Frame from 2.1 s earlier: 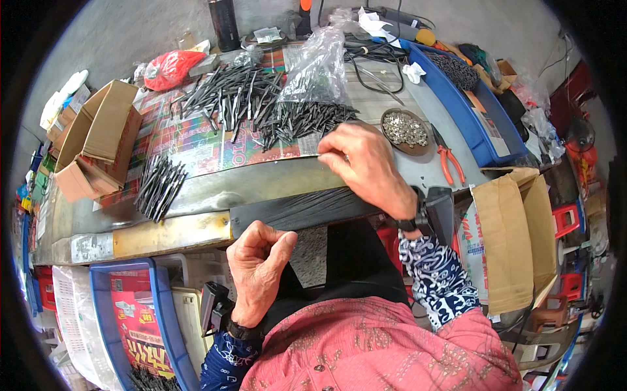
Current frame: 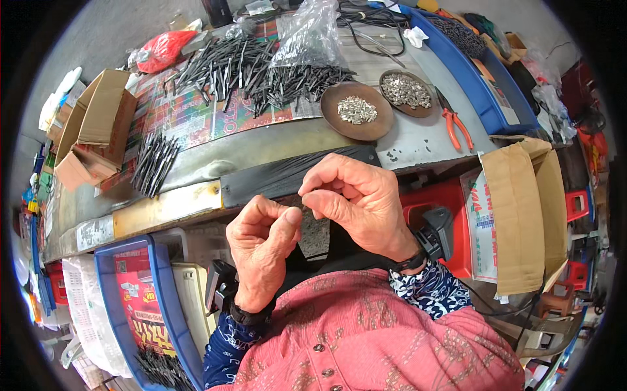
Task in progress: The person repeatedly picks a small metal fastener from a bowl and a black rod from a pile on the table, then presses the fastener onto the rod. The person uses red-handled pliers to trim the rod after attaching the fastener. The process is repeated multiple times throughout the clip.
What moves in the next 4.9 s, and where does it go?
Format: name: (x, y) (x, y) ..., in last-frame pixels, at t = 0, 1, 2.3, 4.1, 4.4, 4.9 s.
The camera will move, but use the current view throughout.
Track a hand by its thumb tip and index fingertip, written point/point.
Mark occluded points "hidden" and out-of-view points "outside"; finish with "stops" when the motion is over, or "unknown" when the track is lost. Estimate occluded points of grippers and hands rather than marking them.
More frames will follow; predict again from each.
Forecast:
red-handled pliers: (451, 116) (451, 116) (447, 117) (365, 119) (453, 113) (450, 116)
thin black rod: (299, 210) (302, 215) (286, 160) (293, 159) (288, 155) (302, 169)
left hand: (293, 210)/(290, 219) (297, 218)/(295, 224) (284, 166)/(285, 167) (292, 163)/(287, 166) (286, 160)/(286, 162) (299, 174)/(299, 175)
right hand: (307, 200)/(304, 190) (304, 200)/(304, 192) (437, 125)/(455, 109) (364, 152)/(372, 134) (444, 122)/(455, 127) (441, 122)/(454, 120)

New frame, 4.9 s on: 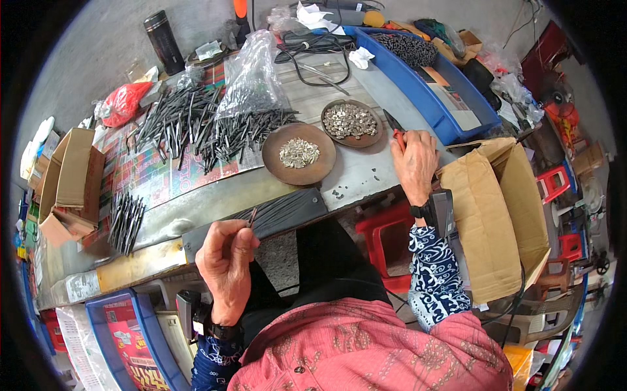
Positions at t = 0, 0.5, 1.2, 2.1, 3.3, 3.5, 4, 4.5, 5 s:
thin black rod: (250, 222) (253, 226) (262, 235) (265, 249) (260, 247) (262, 245) (259, 251) (255, 250) (253, 245)
left hand: (247, 228)/(248, 228) (252, 235)/(249, 225) (257, 247)/(258, 236) (260, 262)/(261, 252) (254, 263)/(255, 252) (256, 263)/(255, 254) (253, 265)/(252, 255) (250, 266)/(250, 256) (250, 265)/(248, 257)
right hand: (393, 143)/(407, 138) (354, 150)/(360, 135) (321, 192)/(322, 187) (270, 257)/(270, 248) (262, 251)/(267, 246) (260, 253)/(274, 252) (255, 252)/(267, 194) (248, 265)/(265, 246) (244, 256)/(262, 254)

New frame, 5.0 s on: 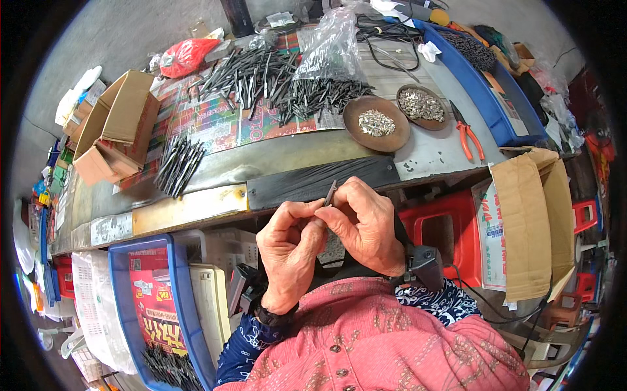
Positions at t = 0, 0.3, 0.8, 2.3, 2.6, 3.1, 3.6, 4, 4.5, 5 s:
thin black rod: (329, 197) (336, 195) (273, 196) (239, 208) (180, 170) hidden hidden hidden hidden hidden
left hand: (321, 217)/(321, 209) (325, 216)/(326, 209) (261, 211)/(265, 204) (252, 196)/(253, 190) (181, 173)/(181, 168) (175, 165)/(174, 159) (185, 155)/(185, 151) (227, 132)/(225, 128) (250, 110)/(243, 108) (252, 117)/(247, 113)
right hand: (318, 207)/(337, 207) (324, 205)/(340, 207) (340, 174)/(354, 177) (308, 205)/(323, 203) (342, 182)/(354, 182) (380, 152)/(389, 135) (371, 157)/(381, 137) (371, 158)/(381, 143) (371, 160)/(378, 144) (371, 159)/(375, 150)

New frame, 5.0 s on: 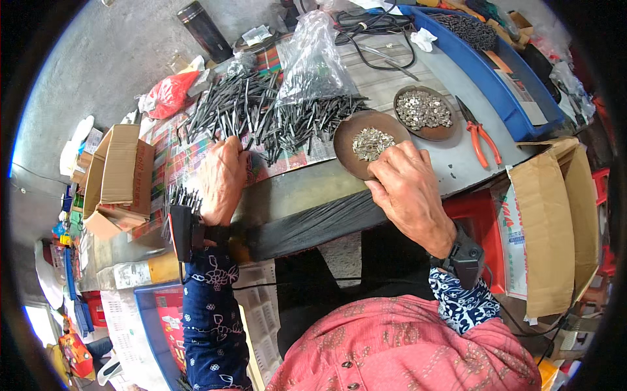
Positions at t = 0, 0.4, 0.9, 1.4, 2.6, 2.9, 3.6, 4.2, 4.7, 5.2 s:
thin black rod: (247, 149) (244, 168) (301, 241) (320, 265) (325, 260) (318, 249) hidden hidden (302, 253) (319, 261)
left hand: (243, 153)/(236, 150) (240, 174)/(237, 174) (298, 235)/(299, 224) (317, 263)/(318, 248) (323, 270)/(321, 257) (322, 257)/(321, 249) (292, 240)/(289, 245) (290, 242)/(290, 244) (297, 256)/(299, 258) (314, 270)/(315, 267)
right hand: (372, 185)/(375, 175) (374, 173)/(379, 172) (368, 192)/(364, 186) (336, 244)/(333, 235) (330, 253)/(324, 235) (327, 250)/(324, 242) (311, 141)/(321, 137) (310, 149)/(312, 150) (321, 205)/(313, 197) (320, 247)/(321, 235)

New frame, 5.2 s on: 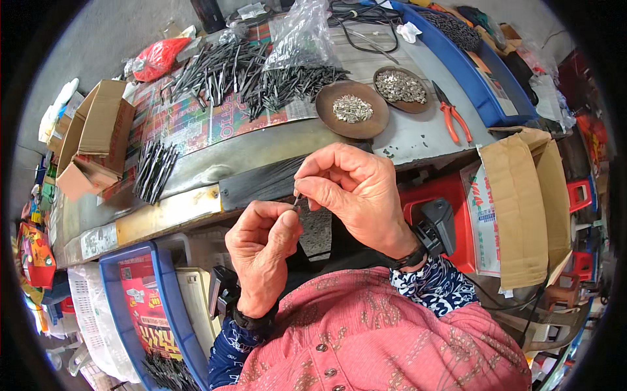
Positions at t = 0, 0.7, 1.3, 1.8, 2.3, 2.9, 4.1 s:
red-handled pliers: (448, 109) (448, 109) (448, 109) (448, 109) (448, 109) (448, 109) (321, 142)
thin black rod: (296, 205) (300, 212) (301, 210) (301, 211) (301, 211) (298, 193) (291, 160)
left hand: (290, 213)/(291, 212) (293, 219)/(295, 218) (293, 217)/(296, 216) (296, 217)/(297, 217) (296, 218)/(297, 220) (292, 195)/(294, 195) (288, 165)/(290, 164)
right hand: (299, 186)/(300, 175) (300, 197)/(302, 190) (306, 191)/(307, 181) (306, 194)/(307, 184) (303, 200)/(304, 189) (390, 130)/(394, 121) (332, 157)/(337, 147)

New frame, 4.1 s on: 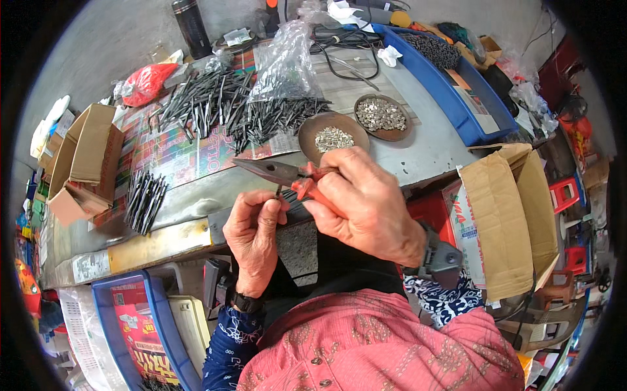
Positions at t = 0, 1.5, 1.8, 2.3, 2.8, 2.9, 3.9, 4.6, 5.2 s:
red-handled pliers: (304, 184) (424, 131) (428, 134) stops
thin black rod: (276, 195) (291, 207) (296, 211) (297, 213) (305, 219) (304, 219) (304, 232) (296, 226) (291, 220)
left hand: (274, 201)/(275, 199) (285, 211)/(286, 214) (290, 216)/(289, 212) (293, 225)/(293, 214) (296, 233)/(299, 219) (296, 234)/(299, 220) (296, 245)/(297, 235) (288, 241)/(290, 230) (287, 239)/(286, 229)
right hand: (315, 194)/(319, 184) (416, 136)/(427, 130) (380, 145)/(391, 128) (383, 138)/(390, 138) (319, 221)/(320, 213) (316, 224)/(317, 215) (309, 241)/(324, 219) (302, 235)/(311, 227) (290, 229)/(304, 225)

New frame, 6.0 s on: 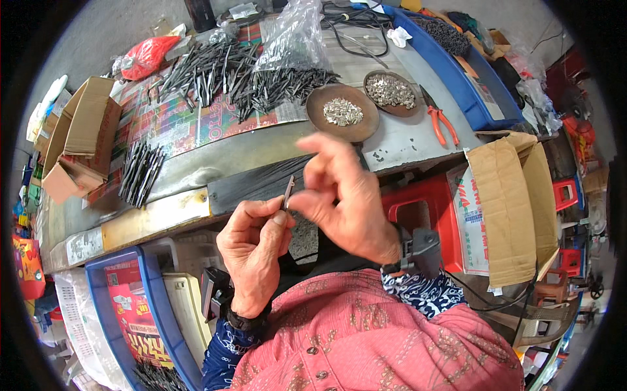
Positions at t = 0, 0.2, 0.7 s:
right hand: (282, 203)/(296, 143) (282, 197)/(297, 152) (274, 201)/(294, 203)

